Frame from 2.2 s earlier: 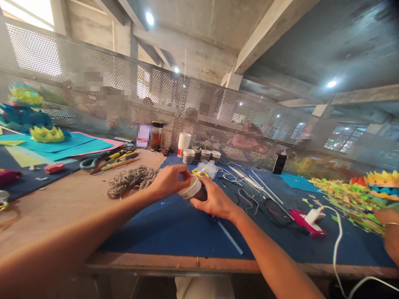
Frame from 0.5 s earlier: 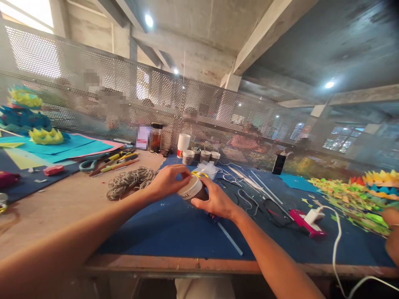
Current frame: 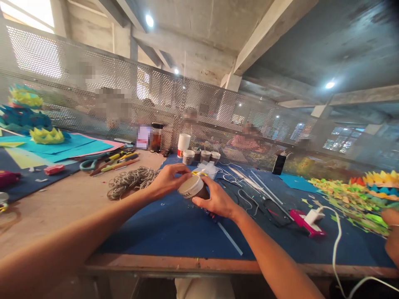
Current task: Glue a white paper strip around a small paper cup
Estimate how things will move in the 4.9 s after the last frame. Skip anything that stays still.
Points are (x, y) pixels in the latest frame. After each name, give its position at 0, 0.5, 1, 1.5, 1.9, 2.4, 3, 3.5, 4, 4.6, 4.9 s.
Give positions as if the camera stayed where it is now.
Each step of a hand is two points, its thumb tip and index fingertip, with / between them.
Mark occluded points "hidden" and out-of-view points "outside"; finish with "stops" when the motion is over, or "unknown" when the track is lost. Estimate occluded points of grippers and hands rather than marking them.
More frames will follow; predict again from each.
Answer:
small twine-wrapped paper cup with white band: (194, 188) (194, 188) (193, 190) (193, 188) (194, 186) (194, 186) (196, 184) (196, 184) (197, 182) stops
left hand: (191, 175)/(192, 179) (191, 177)/(193, 179) (188, 180)/(190, 181) (190, 177)/(192, 179) (191, 174)/(192, 176) (191, 177)/(193, 177) (191, 171)/(191, 174) (190, 172)/(192, 176) (191, 171)/(191, 174) (191, 174)/(193, 173) (191, 171)/(191, 170)
right hand: (193, 200)/(193, 181) (194, 201)/(192, 181) (192, 203)/(191, 179) (194, 201)/(192, 182) (194, 198)/(193, 179) (194, 199)/(193, 179) (196, 195)/(196, 175) (196, 196)/(196, 175) (198, 193)/(199, 173) (198, 193)/(199, 171) (199, 191)/(200, 170)

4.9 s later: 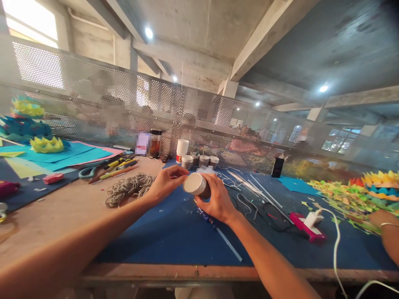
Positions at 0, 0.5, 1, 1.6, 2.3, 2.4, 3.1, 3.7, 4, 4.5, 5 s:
small twine-wrapped paper cup with white band: (197, 185) (196, 188) (196, 187) (195, 188) (195, 191) (196, 192) (197, 192) (196, 193) (197, 191) stops
left hand: (190, 176)/(190, 176) (190, 178)/(189, 179) (190, 176)/(189, 179) (189, 174)/(188, 179) (190, 177)/(192, 179) (190, 177)/(191, 180) (189, 181)/(190, 182) (190, 182)/(189, 185) (190, 179)/(190, 182) (193, 182)/(192, 179) (193, 181)/(188, 180)
right hand: (197, 197)/(198, 175) (196, 199)/(197, 177) (196, 199)/(197, 179) (197, 199)/(195, 180) (201, 194)/(193, 184) (202, 193)/(194, 185) (206, 193)/(195, 186) (203, 195)/(194, 186) (204, 193)/(195, 185) (199, 195)/(196, 181) (196, 197)/(193, 182)

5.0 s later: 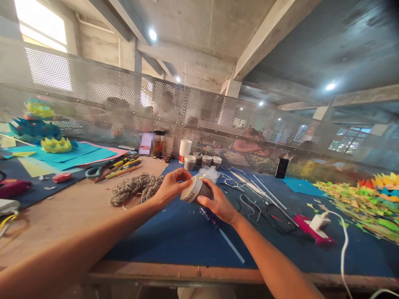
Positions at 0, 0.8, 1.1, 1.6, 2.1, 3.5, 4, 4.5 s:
right hand: (199, 198)/(196, 182) (200, 195)/(197, 182) (205, 192)/(197, 181) (207, 192)/(198, 183) (203, 193)/(200, 182) stops

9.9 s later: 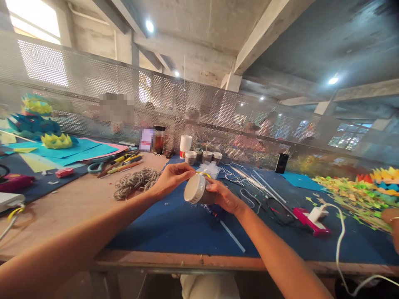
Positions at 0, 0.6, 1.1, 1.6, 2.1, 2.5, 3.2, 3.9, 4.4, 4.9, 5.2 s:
small twine-wrapped paper cup with white band: (199, 189) (199, 188) (201, 182) (201, 180) (200, 181) (200, 181) (201, 172) (198, 170) (192, 165) (194, 169) (193, 175)
left hand: (196, 172)/(196, 177) (196, 172)/(197, 176) (195, 170)/(195, 173) (194, 170)/(195, 172) (197, 173)/(195, 174) (196, 172)/(194, 174) (200, 179)/(205, 172) (199, 178)/(202, 164) (187, 167)/(196, 166) (186, 169)/(199, 168) (193, 175)/(202, 173)
right hand: (206, 187)/(196, 182) (207, 186)/(196, 181) (210, 181)/(201, 177) (209, 181)/(203, 175) (205, 186)/(202, 173) (204, 187)/(201, 173) (202, 180)/(209, 165) (201, 183)/(208, 166) (221, 203)/(210, 198) (227, 214)/(214, 203) (225, 211)/(216, 200)

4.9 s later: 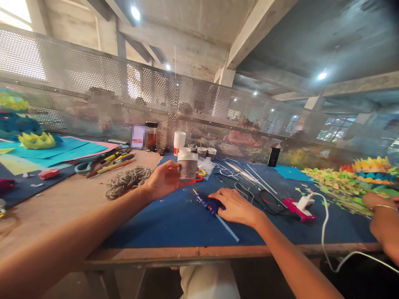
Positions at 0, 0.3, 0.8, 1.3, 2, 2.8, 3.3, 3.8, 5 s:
small twine-wrapped paper cup with white band: (188, 165) (187, 171) (188, 171) (186, 172) (192, 176) stops
blue hot glue gun: (209, 203) (209, 199) (225, 163) (212, 168) (212, 172) stops
left hand: (180, 165)/(193, 164) (187, 171)/(196, 169) (189, 178)/(198, 170) (190, 178)/(195, 177) (190, 181)/(199, 170) (192, 184)/(200, 172) (192, 183)/(200, 173) (192, 184)/(200, 173) (192, 183)/(199, 169)
right hand: (221, 207)/(209, 197) (220, 204)/(211, 194) (218, 174)/(215, 172) (206, 179)/(205, 182) (205, 182)/(205, 182) (204, 182)/(206, 184) (205, 180)/(206, 182) stops

